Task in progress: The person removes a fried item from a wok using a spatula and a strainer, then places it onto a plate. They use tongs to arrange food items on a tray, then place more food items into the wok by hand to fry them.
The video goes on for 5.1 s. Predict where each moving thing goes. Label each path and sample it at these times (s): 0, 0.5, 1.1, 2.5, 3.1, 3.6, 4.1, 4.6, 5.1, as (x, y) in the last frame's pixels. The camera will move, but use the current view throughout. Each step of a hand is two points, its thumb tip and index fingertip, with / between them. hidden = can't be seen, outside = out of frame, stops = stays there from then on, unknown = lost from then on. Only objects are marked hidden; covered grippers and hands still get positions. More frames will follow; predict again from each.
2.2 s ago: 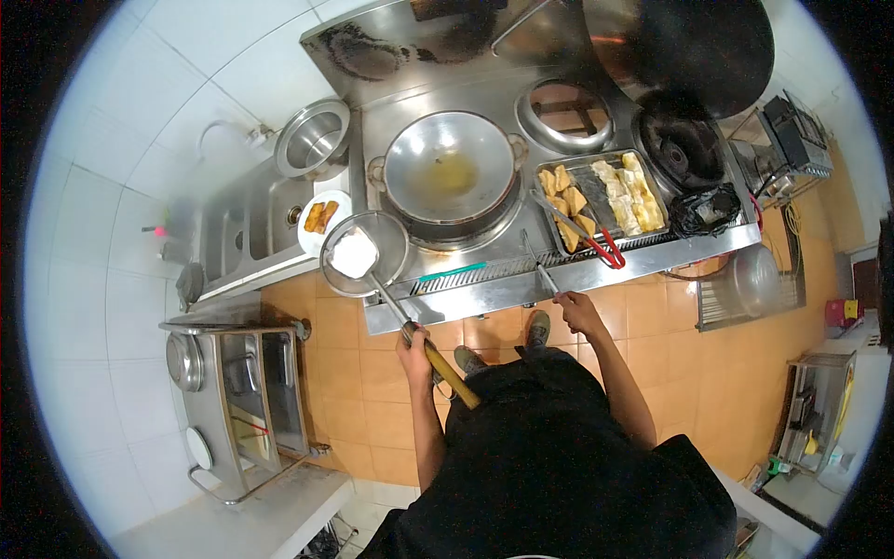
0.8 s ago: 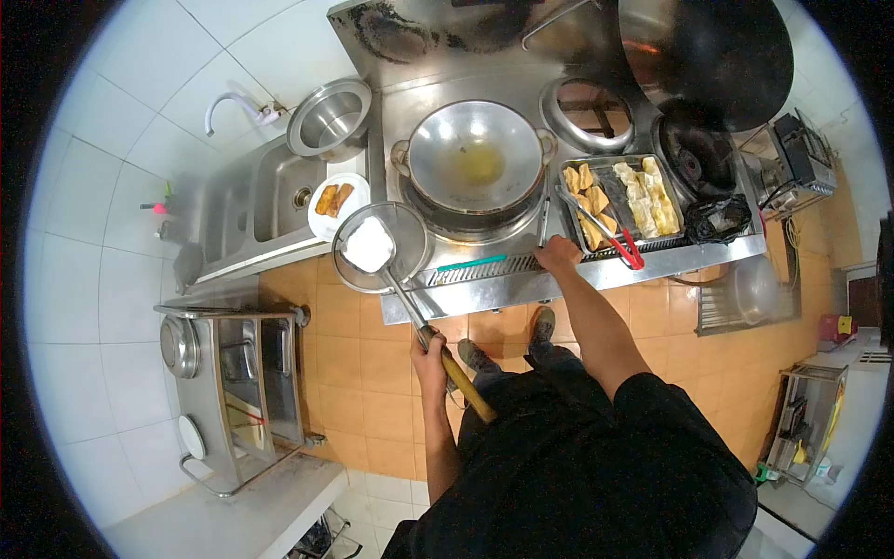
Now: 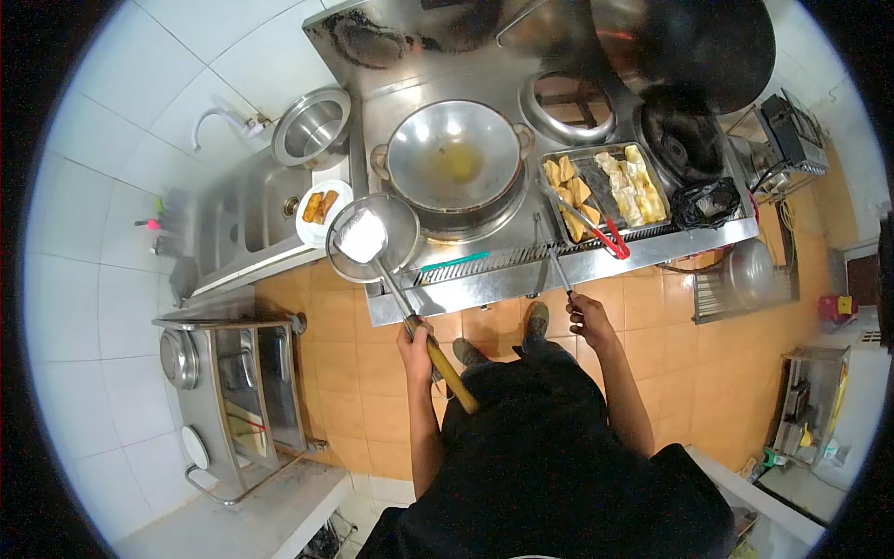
wire mesh strainer: (373, 238) (365, 249) (379, 247) (388, 257) (362, 248) stops
metal spatula with wooden handle: (404, 303) (398, 311) (414, 309) (432, 319) (414, 304) (424, 288) (422, 281) stops
small metal tongs: (559, 268) (584, 265) (637, 229) hidden hidden hidden hidden hidden hidden
left hand: (423, 321)/(424, 319) (420, 326)/(422, 325) (440, 319)/(440, 318) (458, 325)/(456, 323) (434, 314)/(436, 322) (424, 330)/(428, 334) (429, 326)/(437, 327) stops
right hand: (573, 290)/(570, 302) (596, 288)/(595, 295) (655, 211)/(650, 219) (587, 237)/(582, 236) (467, 364)/(462, 356) (473, 347)/(477, 340) (462, 329)/(470, 328) stops

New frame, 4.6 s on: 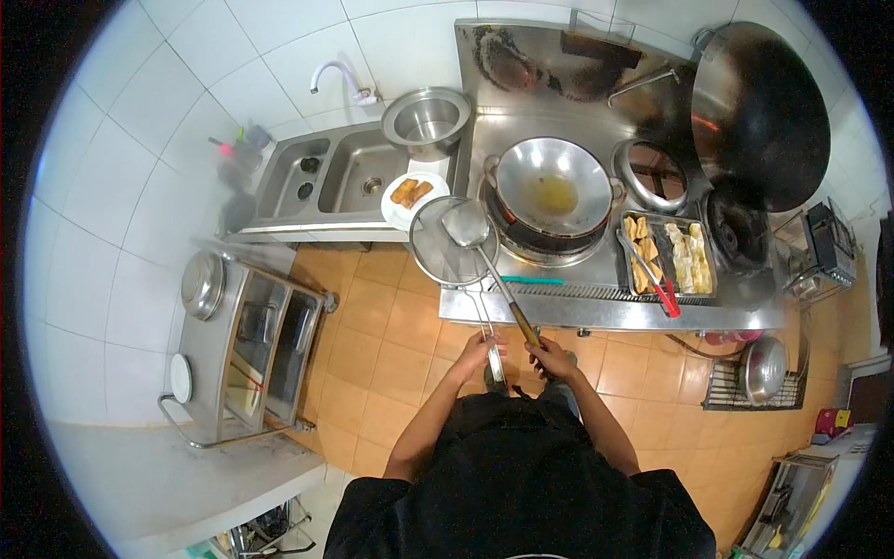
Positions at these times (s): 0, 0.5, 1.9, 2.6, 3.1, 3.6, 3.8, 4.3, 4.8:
left hand: (495, 333)/(499, 332) (495, 331)/(500, 331) (495, 330)/(499, 331) (451, 345)/(459, 350) (447, 376)/(450, 380) (444, 375)/(447, 379) (442, 375)/(445, 379) (439, 380)/(443, 384) (429, 397)/(436, 399)
right hand: (526, 341)/(529, 346) (529, 342)/(531, 343) (544, 341)/(539, 344) (545, 342)/(541, 349) (522, 344)/(530, 337) stops

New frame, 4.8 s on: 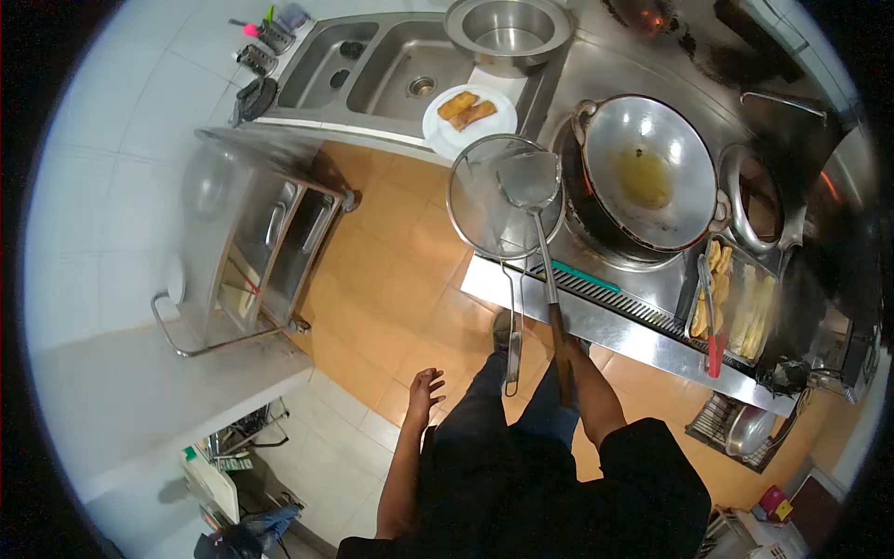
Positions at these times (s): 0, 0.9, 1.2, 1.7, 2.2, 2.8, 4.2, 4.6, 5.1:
red-handled tongs: (711, 319) (711, 319) (711, 319) (711, 319) (711, 319) (733, 342) (773, 360) stops
left hand: (427, 368)/(435, 367) (494, 327)/(501, 332) (566, 313)/(568, 317) (664, 348)/(664, 348) (716, 361)/(715, 359) (720, 323)/(718, 322) (749, 277)/(742, 260) stops

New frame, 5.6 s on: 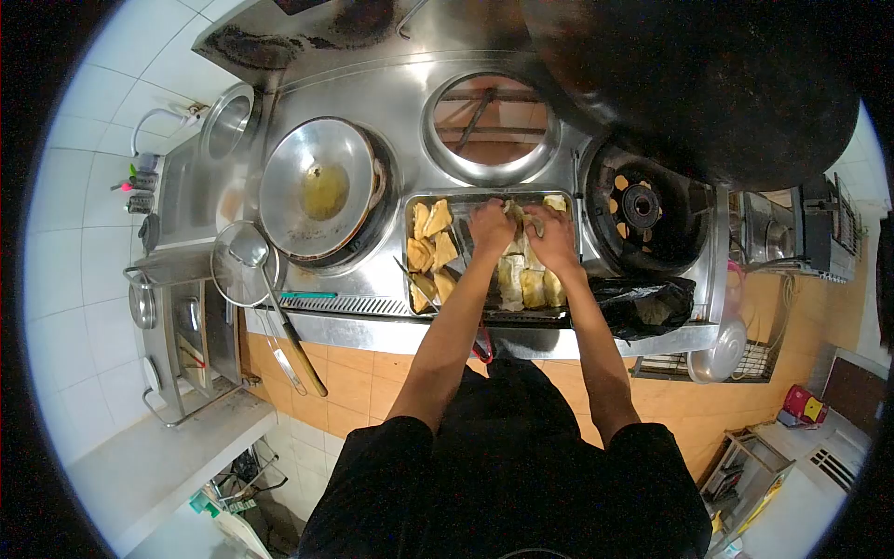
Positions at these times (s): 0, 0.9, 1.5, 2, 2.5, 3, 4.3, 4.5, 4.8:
left hand: (508, 217)/(502, 201) (508, 222)/(509, 207) (513, 236)/(508, 206) (513, 234)/(508, 206) (519, 233)/(511, 206) (512, 239)/(501, 210) (500, 226)/(499, 198) (491, 225)/(493, 199) (504, 238)/(505, 212)
right hand: (531, 220)/(529, 205) (534, 222)/(533, 207) (533, 220)/(532, 207) (535, 223)/(534, 209) (535, 221)/(535, 208) (533, 226)/(532, 211) (546, 237)/(539, 214) stops

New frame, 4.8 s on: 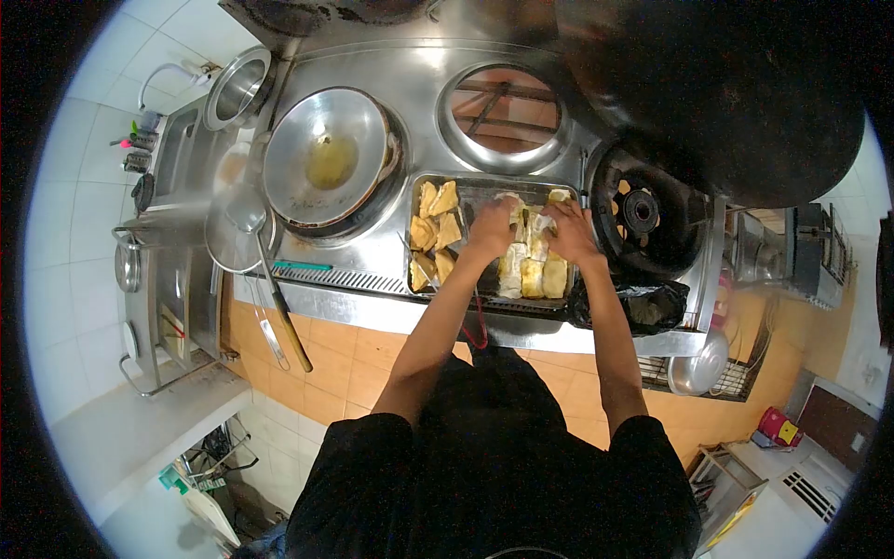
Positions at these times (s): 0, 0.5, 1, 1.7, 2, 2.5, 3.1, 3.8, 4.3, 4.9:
left hand: (509, 225)/(513, 200) (502, 258)/(506, 241) (491, 245)/(497, 227) (489, 246)/(493, 230) (490, 246)/(495, 230) (487, 249)/(489, 230) stops
right hand: (549, 229)/(545, 208) (527, 251)/(522, 235) (518, 256)/(516, 241) (515, 269)/(513, 249) (518, 270)/(515, 260) (514, 276)/(509, 258) (515, 272)/(508, 265) (503, 277)/(505, 264) (505, 288)/(504, 269) (517, 289)/(503, 270)

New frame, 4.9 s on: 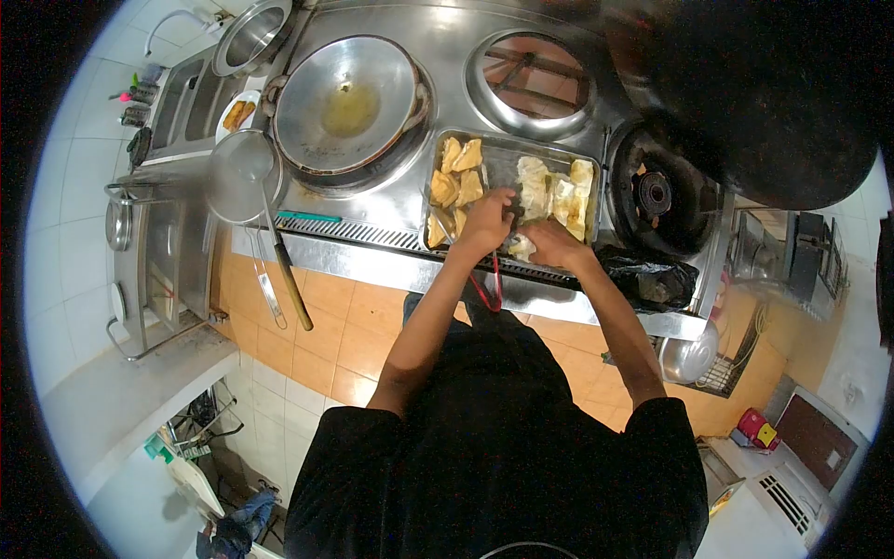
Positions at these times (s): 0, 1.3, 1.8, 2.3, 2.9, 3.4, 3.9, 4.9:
pale uncooked wrapped rolls: (532, 187) (515, 194) (362, 120) (355, 131) (356, 126) (350, 116) stops
left hand: (508, 212)/(511, 192) (490, 172)/(508, 194) (342, 118)/(353, 120) (349, 131)/(349, 128) (343, 120)/(346, 121) (263, 122)/(270, 110) (307, 223)/(319, 216) (349, 228)/(374, 204)
right hand: (536, 254)/(523, 233) (530, 200)/(525, 172) (377, 105)/(375, 93) (350, 119)/(357, 112) (362, 112)/(368, 106) (345, 84)/(342, 72) (336, 237)/(342, 235) (373, 226)/(379, 200)

